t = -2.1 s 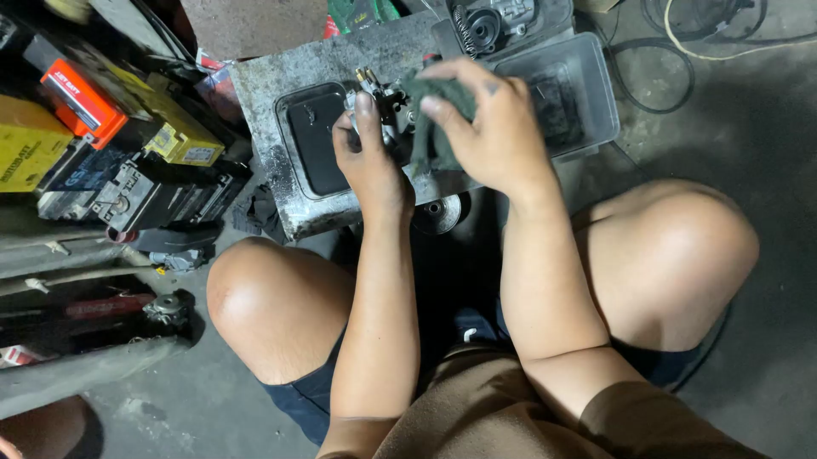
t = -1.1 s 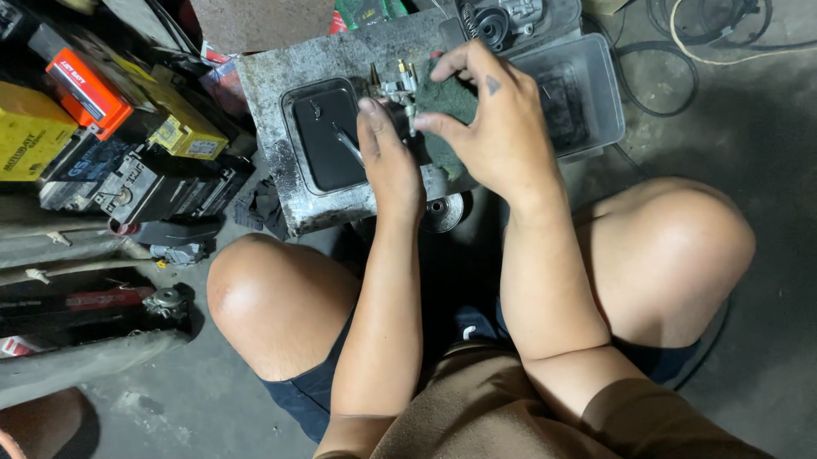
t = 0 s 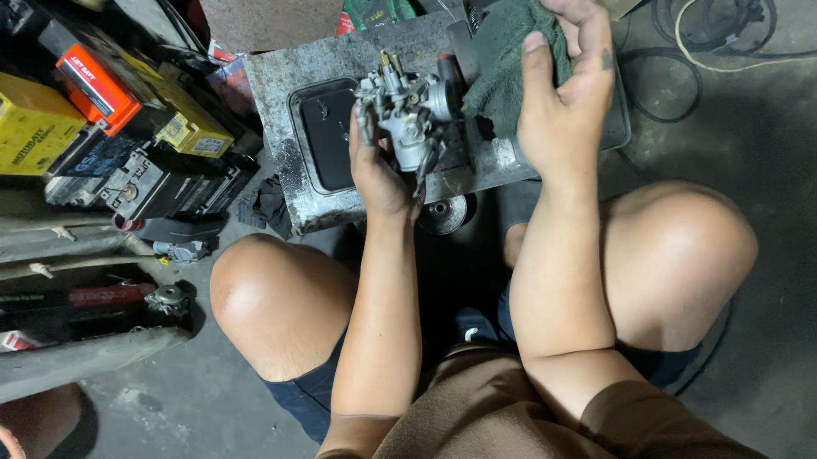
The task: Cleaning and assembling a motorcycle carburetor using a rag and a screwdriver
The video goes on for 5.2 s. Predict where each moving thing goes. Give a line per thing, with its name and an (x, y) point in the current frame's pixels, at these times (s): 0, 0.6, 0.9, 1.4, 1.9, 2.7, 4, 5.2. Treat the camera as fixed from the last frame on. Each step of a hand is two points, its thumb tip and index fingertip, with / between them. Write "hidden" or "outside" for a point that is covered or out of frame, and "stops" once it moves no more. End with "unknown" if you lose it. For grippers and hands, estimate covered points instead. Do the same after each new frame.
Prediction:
silver carburetor body: (406, 112) (385, 116) (391, 116) (405, 131) (425, 159) (434, 146) (409, 141) (407, 167)
dark green rag: (506, 70) (468, 121) (466, 117) (478, 94) (475, 70) (463, 84) (420, 91) (449, 144)
left hand: (363, 118)/(366, 92) (351, 122)/(366, 86) (355, 113)/(369, 84) (356, 124)/(381, 91) (381, 134)/(419, 119) (395, 128)/(414, 108) (373, 113)/(381, 100) (374, 123)/(391, 132)
right hand: (541, 32)/(543, 10) (438, 144)/(437, 98) (423, 120)/(424, 92) (470, 55)/(465, 51) (484, 45)/(486, 41) (467, 53)/(451, 49) (446, 110)/(415, 92) (470, 128)/(430, 153)

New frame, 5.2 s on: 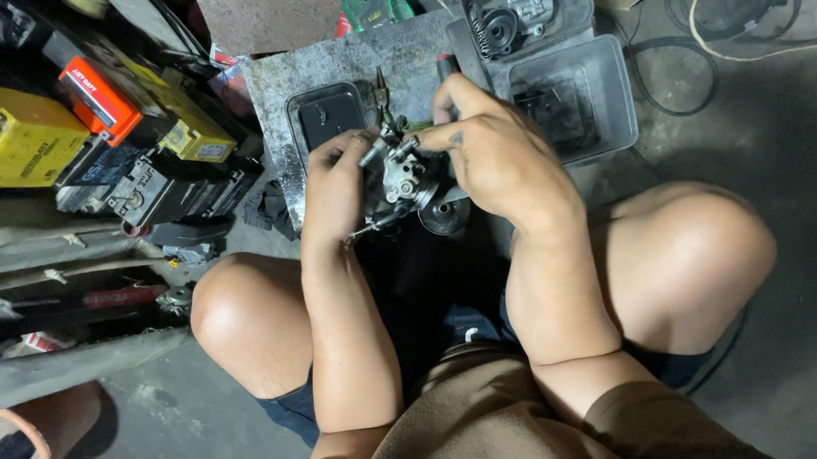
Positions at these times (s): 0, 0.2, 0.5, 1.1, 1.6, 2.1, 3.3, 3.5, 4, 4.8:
silver carburetor body: (403, 176) (411, 176) (401, 174) (419, 186) (416, 183) (413, 177) (401, 179) (396, 174) (394, 168) (389, 167)
dark green rag: (444, 156) (449, 162) (482, 112) (463, 180) (462, 152) (472, 161) (452, 165) (449, 158) (449, 144) (437, 166)
left hand: (368, 133)/(387, 141) (384, 131)/(394, 153) (369, 136)/(389, 127) (384, 161)/(397, 135) (393, 164)/(398, 142) (377, 161)/(385, 138) (369, 155)/(375, 135) (359, 154)/(367, 132) (350, 135)/(360, 124) (353, 127)/(368, 126)
right hand: (465, 139)/(425, 164) (481, 146)/(422, 149) (527, 86)/(477, 69) (468, 150)/(445, 133) (426, 181)/(436, 145) (454, 202)/(439, 150) (435, 198)/(426, 140) (433, 190)/(431, 143) (422, 179)/(441, 135) (436, 167)/(403, 152)

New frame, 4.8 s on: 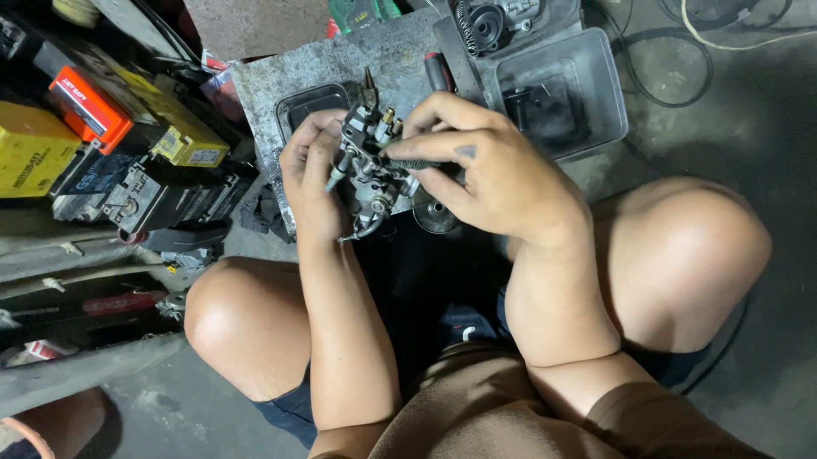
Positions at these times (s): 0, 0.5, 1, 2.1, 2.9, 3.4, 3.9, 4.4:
silver carburetor body: (374, 166) (365, 173) (380, 169) (358, 235) (381, 190) (379, 183) (396, 127) (395, 130)
dark green rag: (419, 163) (412, 168) (435, 171) (415, 124) hidden hidden hidden hidden
left hand: (336, 127)/(352, 125) (330, 135)/(339, 121) (353, 131)/(371, 128) (315, 207)/(384, 180) (344, 154)/(390, 129) (336, 127)/(391, 110) (322, 81)/(358, 99) (317, 103)/(381, 74)
right hand: (418, 165)/(384, 150) (395, 213)/(378, 152) (412, 205)/(408, 155) (414, 105)/(432, 91) (386, 133)/(364, 74) (381, 207)/(352, 128) (376, 152)/(370, 67) (388, 146)/(386, 77)

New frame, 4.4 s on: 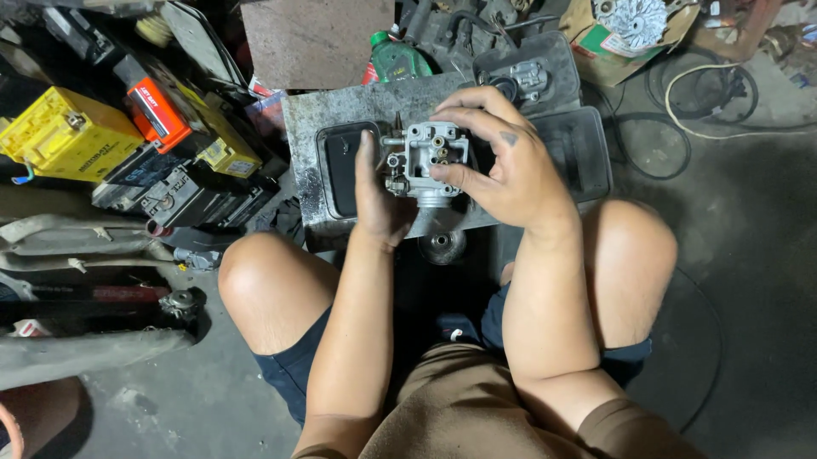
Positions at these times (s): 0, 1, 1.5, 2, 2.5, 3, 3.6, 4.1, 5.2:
silver carburetor body: (429, 161) (407, 171) (419, 173) (425, 176) (419, 173) (438, 169) (444, 169) (441, 172) (426, 179)
round black carburetor cap: (503, 89) (503, 89) (503, 89) (503, 89) (503, 89) (503, 89) (503, 89) (503, 89) (549, 66)
left hand: (368, 132)/(420, 117) (390, 167)/(416, 143) (399, 171)/(413, 133) (408, 177)/(420, 138) (400, 171)/(414, 135) (422, 162)/(436, 133) (429, 159)/(441, 134) (425, 163)/(438, 139) (411, 171)/(424, 145)
right hand: (428, 170)/(432, 120) (409, 192)/(416, 128) (530, 77)/(510, 96) (526, 57)/(524, 60) (545, 107)/(545, 106) (552, 147)/(548, 144) (550, 103)/(555, 108) (509, 86)/(534, 81) (502, 89)/(504, 77)

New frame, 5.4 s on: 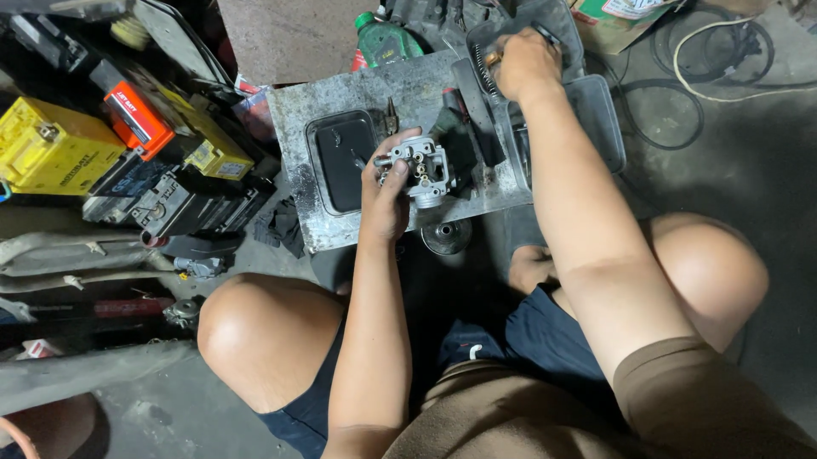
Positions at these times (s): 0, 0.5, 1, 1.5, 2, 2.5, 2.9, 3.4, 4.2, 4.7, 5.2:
silver carburetor body: (421, 171) (416, 168) (407, 159) (404, 160) (403, 164) (401, 166) (400, 166) (399, 167) (409, 165) (417, 166) (422, 169)
orange carburetor float: (500, 50) (482, 69) (451, 100) (415, 151) (414, 158) (413, 162) (415, 162) (415, 164) (418, 164) (429, 168) (435, 172)
left hand: (404, 163)/(416, 135) (399, 159)/(407, 129) (386, 152)/(392, 130) (401, 179)/(389, 125) (431, 175)/(390, 134) (433, 181)/(390, 136) (430, 182)/(389, 137) (429, 182)/(388, 138) (433, 180)/(390, 138) (443, 186)/(403, 139) (447, 189)/(414, 142)
right hand: (491, 63)/(494, 50) (527, 37)/(528, 38) (457, 113)/(467, 75) (419, 168)/(429, 130) (420, 169)/(430, 132) (423, 175)/(425, 144) (427, 176)/(428, 144) (428, 179)/(427, 146) (559, 129)/(553, 125) (551, 137)/(542, 134) (490, 122)/(488, 116)

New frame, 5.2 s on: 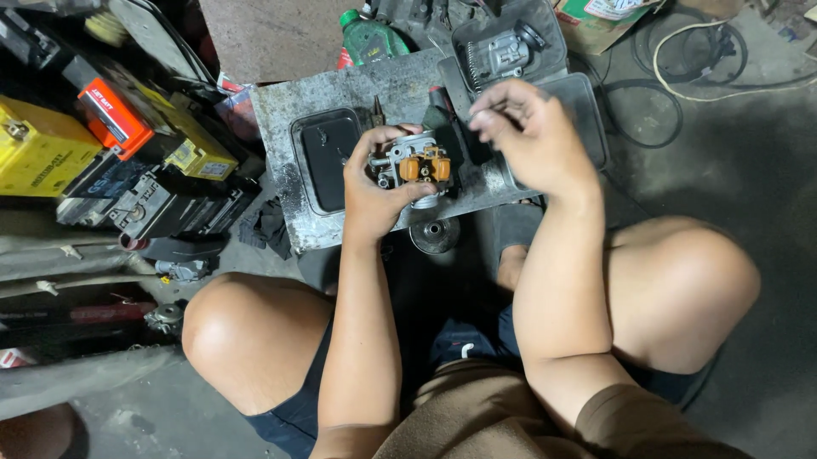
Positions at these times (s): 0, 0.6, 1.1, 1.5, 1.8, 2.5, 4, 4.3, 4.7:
silver carburetor body: (412, 166) (401, 170) (402, 184) (398, 188) (398, 189) (405, 198) stops
orange carburetor float: (425, 168) (415, 172) (419, 190) (414, 193) (414, 195) (421, 204) stops
thin metal float pin: (475, 117) (430, 137) (427, 168) (415, 176) (414, 178) (420, 188) (429, 194) stops
left hand: (438, 186)/(403, 139) (429, 190)/(389, 142) (431, 212)/(394, 154) (430, 215)/(395, 154) (429, 217)/(396, 156) (430, 228)/(409, 162) (424, 225)/(407, 158) stops
right hand: (479, 118)/(477, 112) (437, 134)/(427, 130) (430, 167)/(424, 162) (417, 171)/(421, 174) (413, 173)/(417, 179) (412, 188)/(421, 190) (421, 192)/(440, 193) (419, 195)/(436, 198) (424, 203)/(440, 200)

